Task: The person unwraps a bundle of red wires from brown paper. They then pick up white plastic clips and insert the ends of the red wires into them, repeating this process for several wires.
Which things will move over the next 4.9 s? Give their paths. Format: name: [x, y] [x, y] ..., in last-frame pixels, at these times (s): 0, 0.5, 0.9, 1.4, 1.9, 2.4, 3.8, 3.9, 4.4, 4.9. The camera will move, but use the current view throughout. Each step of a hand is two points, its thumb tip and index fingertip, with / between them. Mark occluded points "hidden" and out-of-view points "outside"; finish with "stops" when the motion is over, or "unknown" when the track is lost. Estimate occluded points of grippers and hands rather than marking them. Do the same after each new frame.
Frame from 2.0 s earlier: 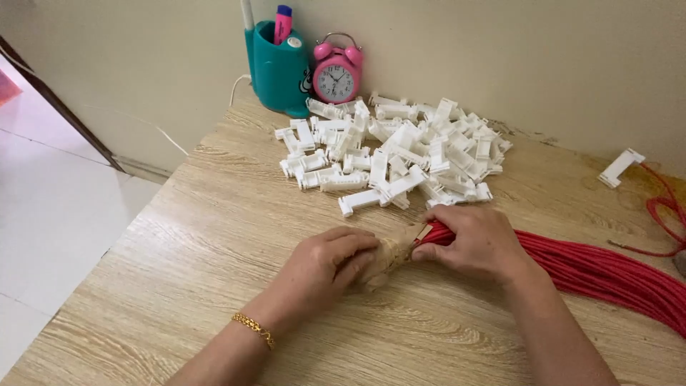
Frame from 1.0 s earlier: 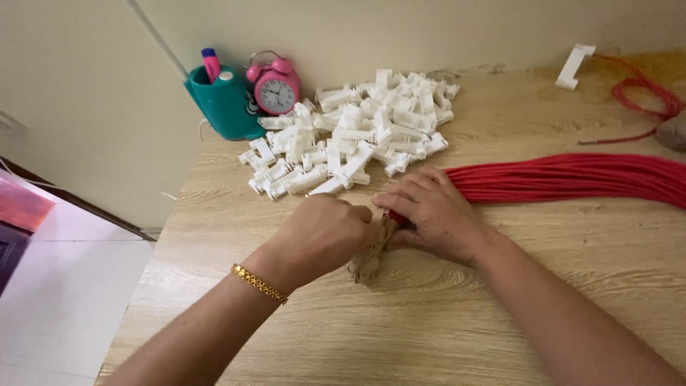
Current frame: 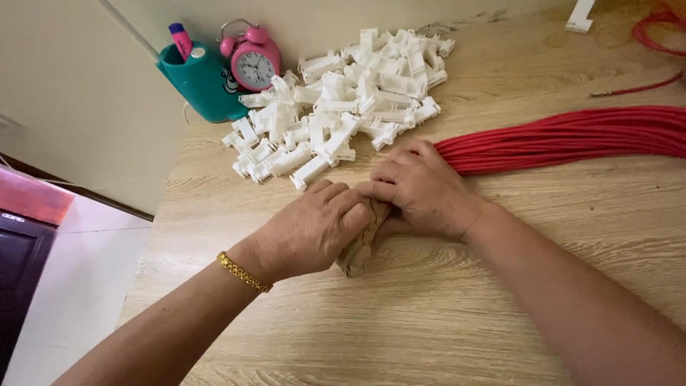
brown paper wrapping: [361, 241] [363, 244] [377, 211] [375, 216] [367, 213] [355, 221] [340, 198] [336, 197] [338, 201] [336, 209]
yellow rubber band: hidden hidden hidden hidden [361, 212] [351, 217] [342, 196] [339, 193] [339, 196] [341, 203]
left hand: [364, 224]/[356, 222] [352, 234]/[351, 231] [369, 238]/[355, 231] [378, 282]/[356, 241] [360, 250]/[364, 245] [341, 272]/[336, 261] [324, 226]/[307, 224] [322, 221]/[306, 223] [325, 245]/[309, 232] [322, 234]/[297, 250]
right hand: [375, 241]/[361, 190] [371, 233]/[368, 196] [372, 235]/[366, 193] [368, 233]/[371, 194] [365, 229]/[358, 191] [373, 226]/[358, 193] [353, 218]/[350, 184] [351, 218]/[355, 186] [348, 219]/[361, 190] [351, 225]/[373, 202]

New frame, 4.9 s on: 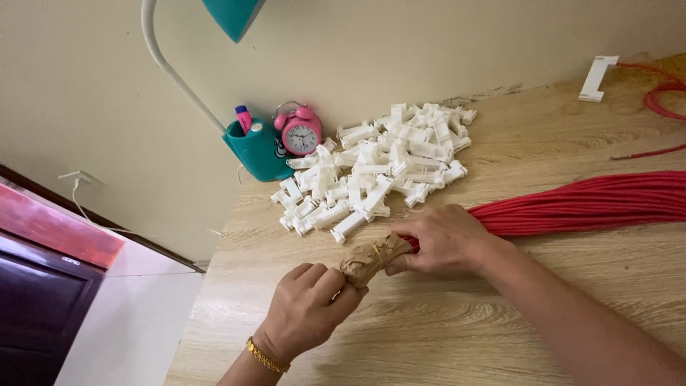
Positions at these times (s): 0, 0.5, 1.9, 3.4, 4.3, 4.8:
brown paper wrapping: [373, 259] [372, 264] [379, 263] [374, 279] [375, 269] [380, 273]
yellow rubber band: [377, 254] [375, 256] [382, 268] hidden [381, 259] [370, 281]
left hand: [364, 284]/[341, 298] [371, 311]/[357, 317] [389, 308]/[395, 302] [351, 261]/[349, 259] [345, 235]/[351, 241] [341, 307]/[344, 317]
right hand: [387, 275]/[407, 253] [385, 274]/[406, 254] [386, 279]/[413, 255] [386, 294]/[407, 257] [388, 283]/[400, 248] [391, 287]/[399, 254]

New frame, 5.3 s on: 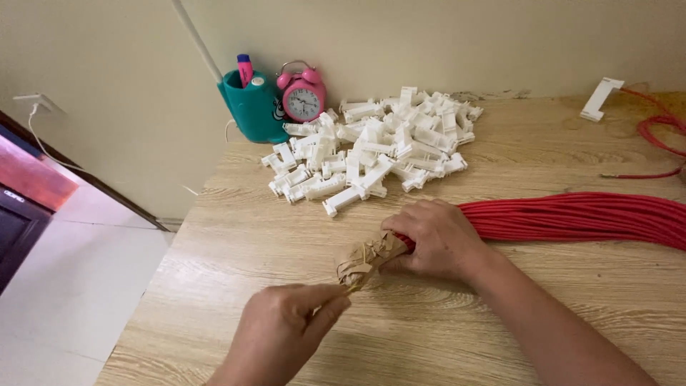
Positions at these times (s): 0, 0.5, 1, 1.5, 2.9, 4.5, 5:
bundle of red wires: [600, 216] [606, 216] [604, 218] outside [608, 222] hidden [624, 204]
brown paper wrapping: [368, 258] [368, 257] [364, 268] [395, 300] [389, 280] outside outside
yellow rubber band: [361, 264] [352, 267] [376, 246] [405, 221] hidden hidden hidden
left hand: [345, 301]/[346, 299] [343, 289]/[352, 312] [217, 230]/[229, 221] [406, 220]/[421, 248] [398, 306]/[378, 284] unknown
right hand: [379, 270]/[384, 230] [379, 269]/[389, 234] [383, 277]/[385, 237] [441, 235]/[400, 202] [565, 104]/[566, 111] outside outside

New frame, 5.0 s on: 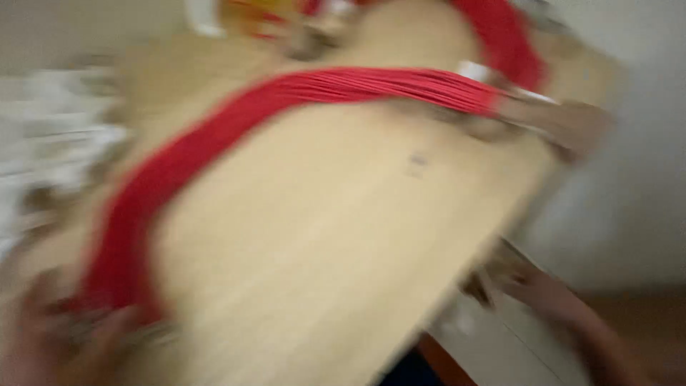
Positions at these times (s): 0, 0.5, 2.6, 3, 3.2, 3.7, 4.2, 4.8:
bundle of red wires: [252, 105] [260, 118] [302, 152] [315, 155] [313, 154] [318, 182] [286, 205] [251, 205]
left hand: [133, 318]/[64, 275] [118, 316]/[88, 280] [122, 313]/[91, 250] [137, 306]/[89, 255] [122, 315]/[90, 253] [126, 290]/[126, 225] [127, 301]/[118, 222] [102, 263]/[112, 238]
right hand: [498, 281]/[496, 271] [388, 213]/[381, 202] [387, 276]/[384, 271] [337, 200]/[374, 146] [301, 187]/[325, 126] [396, 238]/[390, 177] [453, 211]/[440, 170] [151, 213]/[171, 206]

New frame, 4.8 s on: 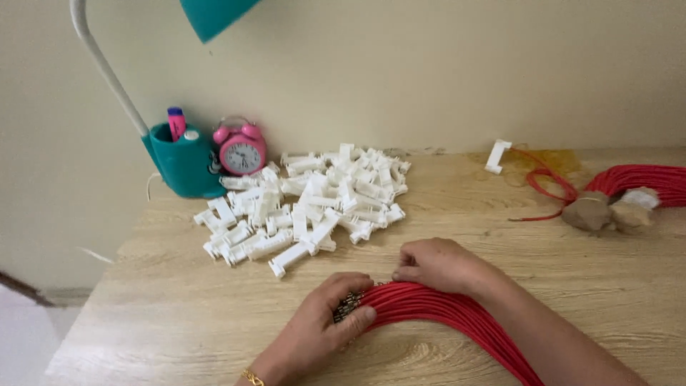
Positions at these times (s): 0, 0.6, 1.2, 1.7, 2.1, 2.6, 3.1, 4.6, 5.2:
bundle of red wires: [466, 316] [428, 279] stops
single red wire: hidden [480, 290] [437, 200] [433, 213] [422, 218] [407, 227] [403, 244] [408, 231] [408, 231]
white plastic clip: hidden hidden hidden hidden [350, 235] [356, 227] [367, 232] [369, 233] [376, 237]
left hand: [373, 309]/[373, 285] [345, 223]/[354, 210] [400, 219]/[396, 208] [368, 229]/[363, 222] [354, 249]/[352, 225] [340, 209]/[344, 194] [342, 217]/[352, 199] [355, 227]/[364, 215] [373, 231]/[377, 218]
right hand: [393, 275]/[404, 276] [403, 236]/[412, 254] [436, 207]/[435, 205] [434, 221]/[431, 220] [427, 220]/[421, 223] [411, 235]/[405, 233] [407, 254]/[401, 247] [413, 238]/[408, 237] [413, 238]/[412, 253]

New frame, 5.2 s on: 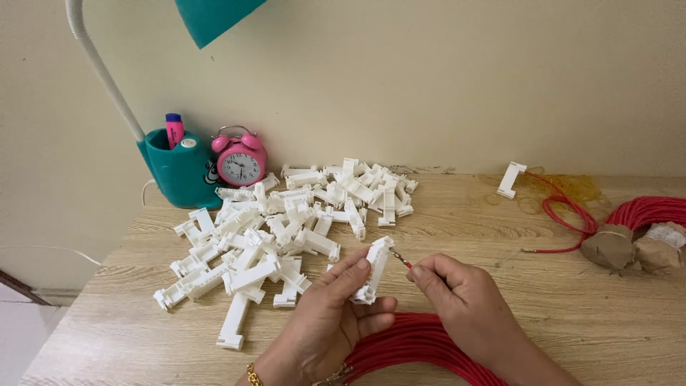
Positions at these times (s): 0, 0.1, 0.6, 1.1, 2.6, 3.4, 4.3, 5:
single red wire: [408, 265] [408, 263] [410, 267] [415, 267] [418, 274] [507, 241] [496, 285] [496, 285]
white plastic clip: [373, 270] [372, 269] [370, 270] [375, 274] [389, 285] [477, 230] [436, 243] [436, 243]
single red wire: hidden hidden hidden hidden hidden hidden [366, 317] [401, 262]
white plastic clip: hidden hidden hidden hidden hidden [333, 291] [328, 274] [327, 261]
left hand: [370, 265]/[376, 248] [367, 264]/[373, 248] [364, 263]/[373, 247] [367, 271]/[375, 248] [388, 287]/[391, 264] [309, 253]/[321, 231] [321, 302]/[329, 299] [320, 287]/[335, 258]
right hand: [414, 274]/[412, 289] [415, 271]/[413, 290] [417, 275]/[421, 291] [422, 271]/[430, 293] [419, 279]/[424, 298] [517, 250]/[508, 242] [371, 314]/[378, 319] [410, 265]/[406, 282]

